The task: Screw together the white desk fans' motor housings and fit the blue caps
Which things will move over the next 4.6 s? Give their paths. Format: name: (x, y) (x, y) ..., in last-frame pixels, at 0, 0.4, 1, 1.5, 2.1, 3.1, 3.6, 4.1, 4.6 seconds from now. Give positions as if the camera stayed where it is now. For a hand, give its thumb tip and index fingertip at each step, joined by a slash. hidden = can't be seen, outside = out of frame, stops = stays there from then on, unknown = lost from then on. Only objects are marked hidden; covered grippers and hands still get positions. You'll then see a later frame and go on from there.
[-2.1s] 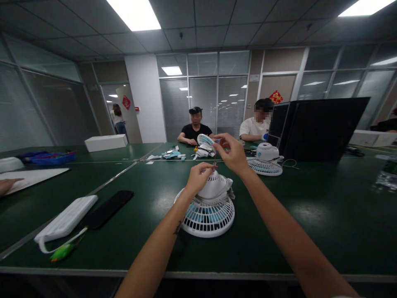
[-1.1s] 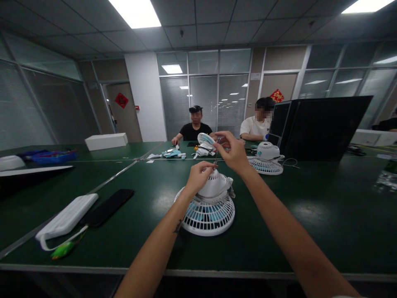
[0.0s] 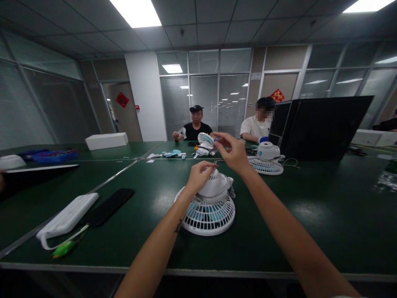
blue-handled screwdriver: (216, 151) (217, 150) (217, 151) (217, 151) (225, 144) (268, 196) stops
round blue cap: hidden hidden hidden hidden hidden (281, 220) (284, 220) (271, 212) (213, 164)
left hand: (210, 169)/(218, 168) (210, 169)/(218, 167) (210, 169)/(217, 167) (214, 169)/(217, 169) (212, 170)/(217, 167) (208, 167)/(216, 169) (208, 168)/(216, 168) (207, 168)/(215, 166) (201, 158)/(208, 157)
right hand: (215, 143)/(211, 134) (218, 141)/(212, 136) (216, 142)/(215, 136) (213, 146)/(214, 141) (227, 131)/(231, 130) (261, 195)/(262, 194) (284, 221)/(277, 216) (270, 209)/(268, 210) (216, 164)/(213, 165)

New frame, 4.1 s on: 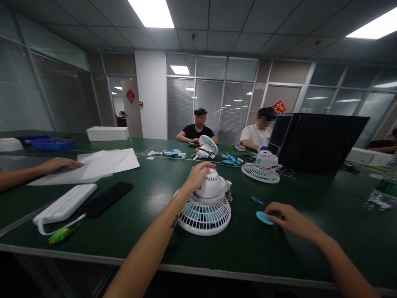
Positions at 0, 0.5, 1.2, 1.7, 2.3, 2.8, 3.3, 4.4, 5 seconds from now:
round blue cap: (265, 218) (214, 166) (210, 170) stops
left hand: (208, 170)/(215, 168) (203, 159)/(209, 159) (205, 163)/(209, 160) (208, 163)/(209, 157) (209, 165)/(210, 163) (212, 168)/(214, 169) (211, 167)/(215, 168) (213, 166)/(211, 168) (215, 167)/(214, 170)
right hand: (264, 214)/(262, 216) (217, 167)/(214, 167) (211, 168)/(208, 169) (211, 168)/(207, 168) (212, 166)/(209, 162) (202, 186)/(214, 165) stops

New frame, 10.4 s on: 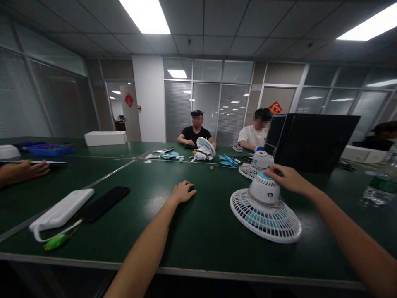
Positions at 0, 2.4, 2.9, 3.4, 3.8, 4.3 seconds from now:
white desk fan with blue blades: (265, 207) (287, 198) stops
blue-handled screwdriver: hidden hidden hidden (343, 247) (262, 237) (234, 212)
round blue cap: (266, 175) (293, 172) stops
right hand: (263, 172)/(274, 178) (299, 167)/(297, 177) (312, 201)/(303, 201) (331, 247)/(314, 239) (251, 220)/(238, 213) (226, 204)/(226, 200)

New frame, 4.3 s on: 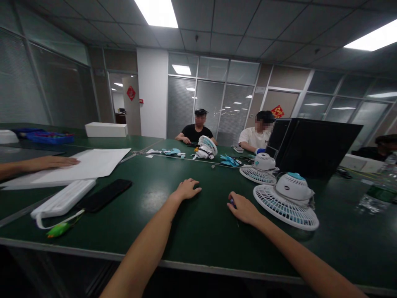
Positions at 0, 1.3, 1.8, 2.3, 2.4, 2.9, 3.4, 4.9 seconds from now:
blue-handled screwdriver: (235, 211) (161, 187) stops
round blue cap: (296, 175) (295, 175) (300, 173) (306, 172) (309, 172) (261, 215) (265, 216) (265, 216)
left hand: (202, 189)/(200, 184) (193, 189)/(192, 185) (195, 193)/(194, 186) stops
right hand: (228, 203)/(228, 200) (301, 173)/(305, 177) unknown

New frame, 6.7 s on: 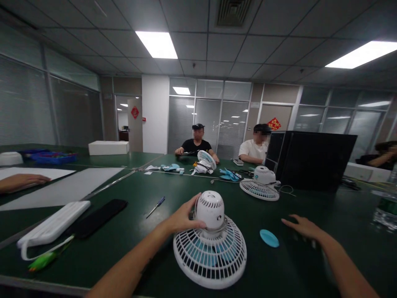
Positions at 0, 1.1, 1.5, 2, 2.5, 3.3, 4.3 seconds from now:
white desk fan with blue blades: (210, 240) (210, 235) (210, 234) (210, 230) (210, 227) (209, 225) (208, 229)
right hand: (283, 219)/(290, 218) (280, 217)/(285, 214) (283, 221)/(279, 214) (284, 217)/(281, 221) (280, 212)/(276, 212) (216, 188)/(215, 190) (209, 187)/(212, 189)

